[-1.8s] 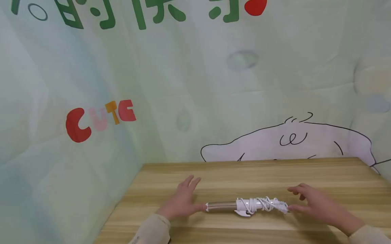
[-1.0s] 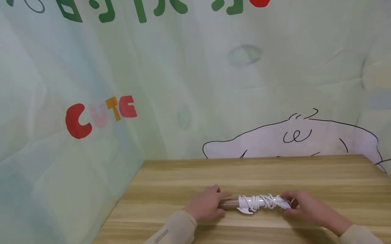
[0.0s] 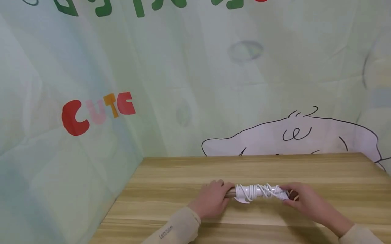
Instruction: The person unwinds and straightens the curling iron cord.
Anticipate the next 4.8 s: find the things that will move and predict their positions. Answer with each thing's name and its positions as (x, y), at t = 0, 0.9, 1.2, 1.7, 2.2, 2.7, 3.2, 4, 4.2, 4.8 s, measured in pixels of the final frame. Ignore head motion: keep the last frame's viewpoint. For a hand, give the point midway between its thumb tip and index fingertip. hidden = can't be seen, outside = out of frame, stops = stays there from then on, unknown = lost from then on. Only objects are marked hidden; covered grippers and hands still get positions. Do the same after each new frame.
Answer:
white curling iron with cord: (247, 192) (244, 185) (243, 186) (242, 187) (243, 187) (242, 194) (247, 202) (238, 179) (237, 178) (236, 187)
left hand: (225, 191) (224, 188) (224, 187) (222, 189) (223, 188) (222, 191) (226, 198) (218, 184) (217, 182) (214, 185)
right hand: (271, 195) (275, 186) (275, 188) (273, 187) (261, 188) (261, 194) (269, 174) (255, 202) (248, 198) (257, 191)

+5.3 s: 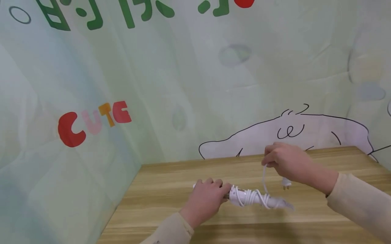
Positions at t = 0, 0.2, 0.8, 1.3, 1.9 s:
white curling iron with cord: (241, 197) (243, 199) (232, 168) (228, 171) (228, 178)
left hand: (221, 193) (224, 194) (213, 174) (209, 175) (210, 178)
right hand: (256, 165) (257, 163) (251, 191) (238, 183) (240, 177)

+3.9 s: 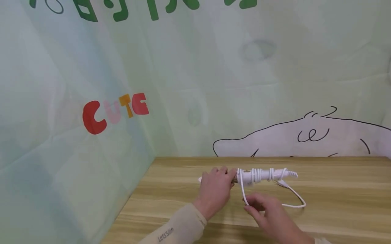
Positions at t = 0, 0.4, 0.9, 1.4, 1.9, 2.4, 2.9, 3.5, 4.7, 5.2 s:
white curling iron with cord: (247, 177) (242, 197) (255, 224) (250, 186) (250, 185) (244, 175) (235, 190) (246, 211) (250, 189) (246, 189)
left hand: (227, 179) (222, 188) (238, 212) (234, 187) (231, 186) (226, 179) (215, 184) (223, 198) (230, 188) (229, 190)
right hand: (234, 202) (252, 185) (261, 173) (253, 208) (250, 189) (246, 198) (248, 209) (264, 167) (245, 187) (251, 184)

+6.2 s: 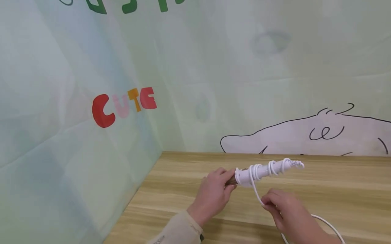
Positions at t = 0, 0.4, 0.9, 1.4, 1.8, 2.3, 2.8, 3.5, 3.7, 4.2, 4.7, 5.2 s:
white curling iron with cord: (247, 176) (244, 183) (257, 219) (258, 205) (253, 190) (255, 190) (251, 179) (236, 175) (237, 188) (251, 227) (252, 204) (248, 186)
left hand: (229, 177) (223, 181) (238, 203) (243, 196) (236, 186) (239, 188) (235, 180) (214, 173) (214, 182) (232, 210) (235, 196) (229, 184)
right hand: (250, 203) (255, 206) (273, 168) (262, 200) (253, 187) (256, 181) (257, 188) (248, 217) (257, 202) (270, 174) (262, 201) (262, 184)

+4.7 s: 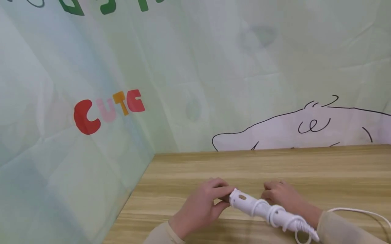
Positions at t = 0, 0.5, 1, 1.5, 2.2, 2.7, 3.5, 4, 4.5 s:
white curling iron with cord: (245, 203) (240, 185) (230, 169) (229, 190) (246, 214) (240, 190) (234, 177) (237, 191) (244, 206)
left hand: (227, 196) (221, 184) (211, 173) (207, 184) (228, 203) (218, 187) (212, 180) (213, 189) (220, 200)
right hand: (255, 198) (253, 182) (237, 199) (253, 188) (264, 175) (255, 199) (236, 215) (253, 189) (265, 157)

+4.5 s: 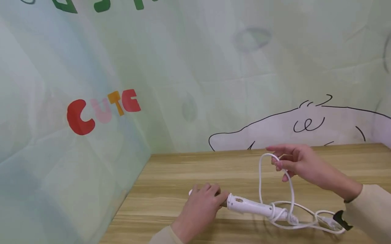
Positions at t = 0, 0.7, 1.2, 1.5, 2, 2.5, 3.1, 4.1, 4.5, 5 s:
white curling iron with cord: (241, 205) (242, 212) (233, 176) (230, 174) (231, 170) (232, 169) (231, 199) (230, 172) (234, 172) (229, 183)
left hand: (217, 200) (221, 204) (214, 178) (210, 177) (210, 174) (210, 174) (209, 190) (212, 177) (212, 177) (204, 182)
right hand: (262, 156) (270, 155) (257, 196) (250, 196) (239, 192) (241, 187) (254, 176) (251, 197) (243, 186) (256, 182)

